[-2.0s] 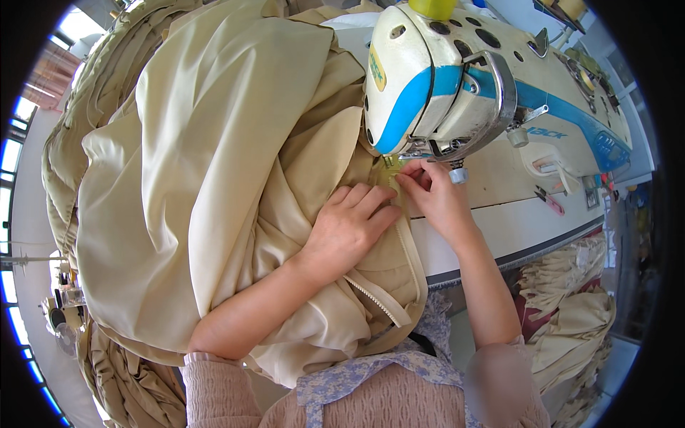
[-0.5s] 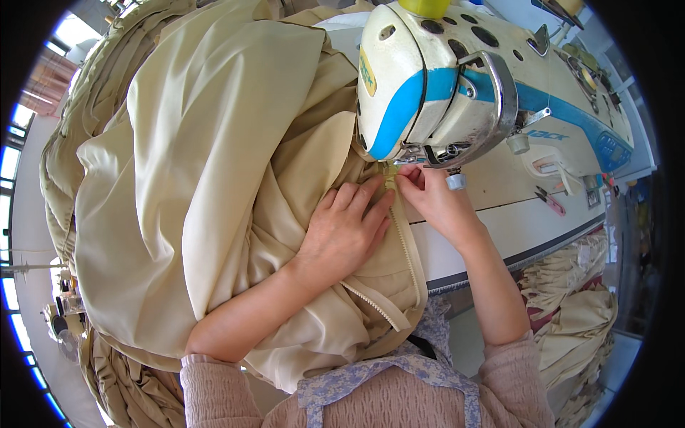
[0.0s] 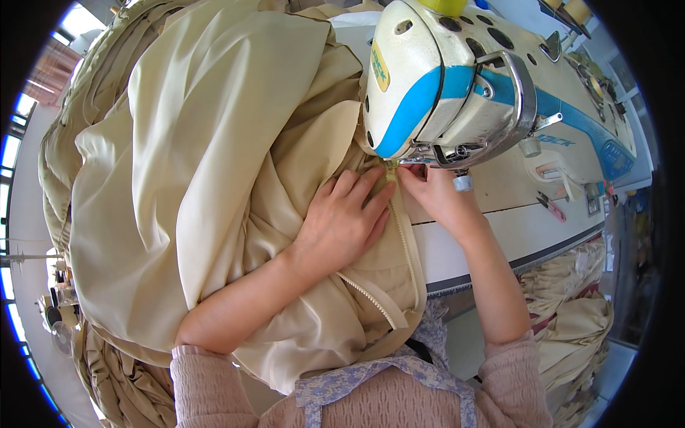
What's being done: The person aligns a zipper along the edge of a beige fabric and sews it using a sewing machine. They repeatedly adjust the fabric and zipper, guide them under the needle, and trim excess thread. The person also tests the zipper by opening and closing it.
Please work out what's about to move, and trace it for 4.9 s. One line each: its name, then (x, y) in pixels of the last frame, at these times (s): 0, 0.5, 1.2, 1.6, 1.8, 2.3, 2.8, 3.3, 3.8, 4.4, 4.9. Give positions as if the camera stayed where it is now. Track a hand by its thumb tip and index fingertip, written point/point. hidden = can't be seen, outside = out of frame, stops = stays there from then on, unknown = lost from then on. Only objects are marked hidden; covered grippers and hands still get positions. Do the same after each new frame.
beige padded jacket: (246, 195) (247, 196) (248, 199) (249, 208) (247, 217) (240, 221) (238, 219) (237, 232) (247, 239) (258, 227) (258, 222)
long beige zipper: (408, 244) (408, 239) (408, 239) (408, 244) (409, 243) (411, 236) (414, 236) (422, 285) (398, 287) (360, 275) (382, 274)
left hand: (378, 213)/(389, 184) (377, 208)/(390, 178) (378, 204)/(387, 176) (375, 201)/(386, 173) (376, 201)/(386, 179) (376, 202)/(387, 185) (380, 202)/(388, 184) (361, 289)/(365, 276) (385, 246)/(401, 221) (350, 221)/(375, 191) (373, 236)/(388, 222)
right hand: (400, 169)/(408, 174) (401, 166)/(408, 163) (402, 165)/(407, 157) (398, 161)/(411, 167) (398, 161)/(409, 164) (400, 153)/(415, 160) (407, 162)/(420, 164) (417, 295)/(421, 288) (425, 302)/(413, 287) (391, 298)/(370, 281) (404, 290)/(390, 273)

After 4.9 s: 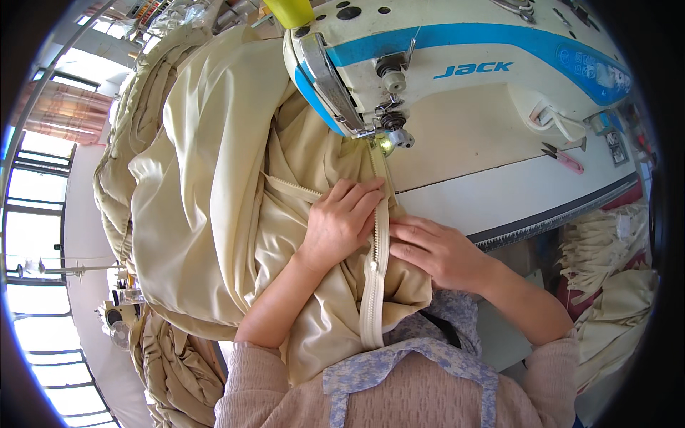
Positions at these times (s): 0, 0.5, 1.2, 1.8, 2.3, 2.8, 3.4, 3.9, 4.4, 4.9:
beige padded jacket: (268, 203) (266, 195) (262, 190) (264, 183) (259, 188) (253, 189) (254, 187) (260, 194) (262, 191) (264, 184)
long beige zipper: (379, 241) (374, 231) (376, 223) (376, 221) (386, 216) (367, 199) (380, 211) (389, 214) (381, 210) (382, 214)
left hand: (369, 207)/(378, 193) (370, 193)/(374, 179) (374, 190)/(374, 176) (374, 187)/(375, 181) (399, 245)/(382, 191) (336, 161)/(331, 152) (350, 186)/(348, 176) (360, 206)/(379, 182) (353, 181)/(361, 167) (367, 191)/(370, 176)
right hand: (405, 256)/(386, 239) (396, 236)/(386, 217) (392, 218)/(388, 204) (396, 220)/(385, 203) (401, 214)/(397, 205) (392, 192)/(379, 186) (392, 189)/(382, 175) (404, 217)/(399, 210) (403, 220)/(389, 204) (399, 219)/(388, 197)

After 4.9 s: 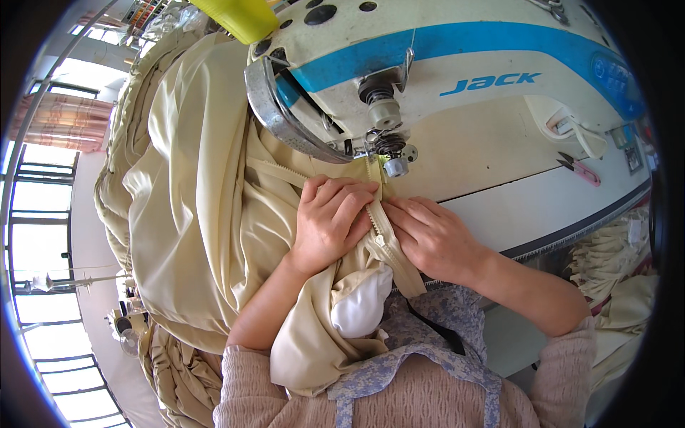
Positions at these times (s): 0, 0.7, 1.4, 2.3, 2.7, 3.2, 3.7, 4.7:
beige padded jacket: (255, 209) (251, 206) (243, 210) (261, 189) (261, 177) (246, 234) (247, 265) (261, 237)
long beige zipper: (383, 235) (384, 220) (391, 208) (409, 192) (411, 197) (376, 213) (386, 243) (386, 243)
left hand: (367, 210)/(369, 195) (369, 198)/(371, 182) (356, 184)/(362, 170) (328, 127)/(314, 99) (330, 128)/(318, 101) (306, 218)/(299, 209) (266, 245)/(238, 250) (325, 224)/(330, 189)
right hand: (402, 240)/(390, 217) (405, 235)/(397, 217) (404, 221)/(389, 201) (349, 66)/(352, 69) (354, 58)/(355, 61) (404, 245)/(389, 220) (342, 395)/(357, 381) (423, 285)/(421, 268)

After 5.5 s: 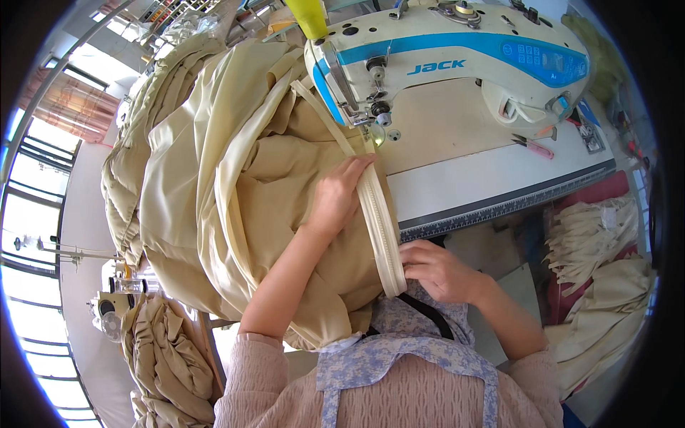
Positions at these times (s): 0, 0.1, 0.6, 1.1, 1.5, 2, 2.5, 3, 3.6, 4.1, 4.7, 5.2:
beige padded jacket: (273, 198) (274, 194) (275, 184) (276, 176) (276, 169) (267, 174) (258, 179) (256, 195) (258, 195) (257, 191) (269, 213) (266, 207)
long beige zipper: (377, 214) (368, 214) (381, 204) (365, 200) (377, 195) (379, 193) (374, 186) (398, 183) (380, 172) (384, 163) (399, 224) (411, 231)
left hand: (363, 179)/(369, 156) (358, 171)/(362, 149) (367, 190)/(377, 172) (357, 172)/(358, 157) (372, 181)/(372, 169) (377, 180)/(374, 169) (363, 177)/(368, 162) (378, 167)/(367, 159) (371, 165)/(361, 161) (359, 139)/(356, 133) (277, 197)/(249, 174) (183, 100)/(185, 81)
right hand: (407, 275)/(393, 270) (412, 237)/(399, 229) (403, 230)/(396, 222) (383, 214)/(379, 210) (394, 231)/(389, 222) (398, 230)/(396, 222) (397, 196)/(390, 187) (394, 169)/(384, 155) (389, 192)/(381, 166) (393, 194)/(384, 165) (416, 286)/(399, 279) (363, 301)/(363, 301)

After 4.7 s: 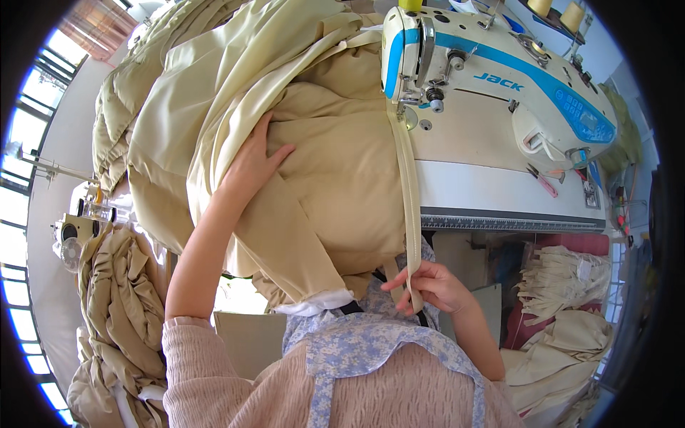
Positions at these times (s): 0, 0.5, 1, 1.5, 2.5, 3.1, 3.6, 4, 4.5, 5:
beige padded jacket: (278, 160) (286, 151) (281, 154) (287, 146) (304, 141) (298, 139) (304, 133) (302, 130) (296, 125) (290, 117)
long beige zipper: (412, 209) (422, 217) (415, 220) (414, 218) (390, 200) (375, 211) (391, 206) (385, 197) (400, 192) (399, 173)
left hand: (293, 147)/(270, 115) (231, 19)/(240, 1) (350, 168)/(360, 134) (362, 198)/(377, 159) (392, 148)/(403, 131) (394, 186)/(396, 172) (398, 171)/(404, 158) (395, 170)/(402, 152) (403, 171)/(401, 159) (398, 150)/(399, 138)
right hand: (410, 273)/(393, 263) (353, 275)/(351, 276) (367, 273)/(363, 279) (420, 261)/(404, 259) (393, 185)/(384, 162) (383, 244)/(374, 232) (393, 233)/(386, 218) (396, 224)/(396, 219) (395, 224)/(392, 219) (391, 187)/(396, 186)

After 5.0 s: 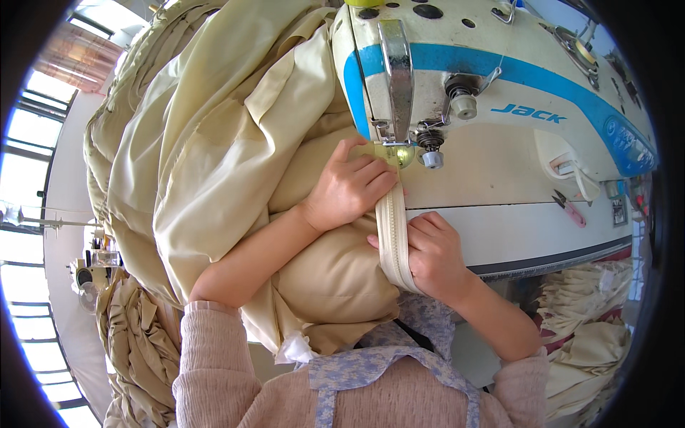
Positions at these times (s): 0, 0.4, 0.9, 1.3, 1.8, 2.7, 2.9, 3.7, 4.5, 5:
beige padded jacket: (252, 177) (263, 177) (261, 178) (262, 172) (251, 198) (252, 194) (245, 205) (270, 195) (263, 183) (250, 170)
long beige zipper: (392, 225) (383, 247) (397, 247) (395, 226) (396, 244) (372, 257) (370, 274) (375, 260) (392, 243) (390, 222)
left hand: (390, 190)/(390, 177) (378, 217)/(387, 197) (383, 222)/(395, 207) (382, 192)/(391, 180) (275, 200)/(250, 180) (301, 211)/(317, 184) (362, 237)/(395, 226) (378, 238)/(386, 222) (382, 235)/(385, 230) (381, 188)/(389, 173)
right hand: (381, 247)/(386, 245) (388, 305)/(370, 294) (386, 309)/(368, 298) (380, 277)/(366, 263) (389, 343)/(368, 334) (355, 349)/(351, 342) (356, 356)/(353, 350) (396, 295)/(390, 286) (396, 294)/(381, 286) (392, 270)/(380, 258)

